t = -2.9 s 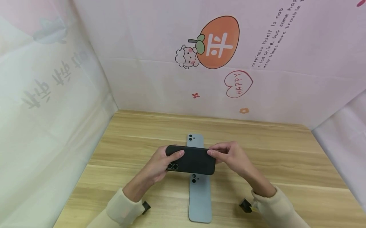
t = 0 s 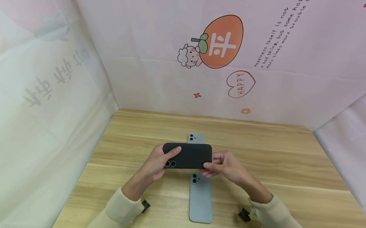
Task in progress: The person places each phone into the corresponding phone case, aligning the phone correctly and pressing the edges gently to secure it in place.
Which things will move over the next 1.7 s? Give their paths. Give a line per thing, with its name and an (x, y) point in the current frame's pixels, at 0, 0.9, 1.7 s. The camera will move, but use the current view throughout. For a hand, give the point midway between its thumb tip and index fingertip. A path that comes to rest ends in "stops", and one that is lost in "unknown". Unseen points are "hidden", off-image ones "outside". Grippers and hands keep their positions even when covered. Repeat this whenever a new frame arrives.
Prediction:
phone in black case: (188, 156) (190, 167) (179, 152)
left hand: (185, 148) (191, 158) (176, 150)
right hand: (207, 167) (199, 163) (191, 156)

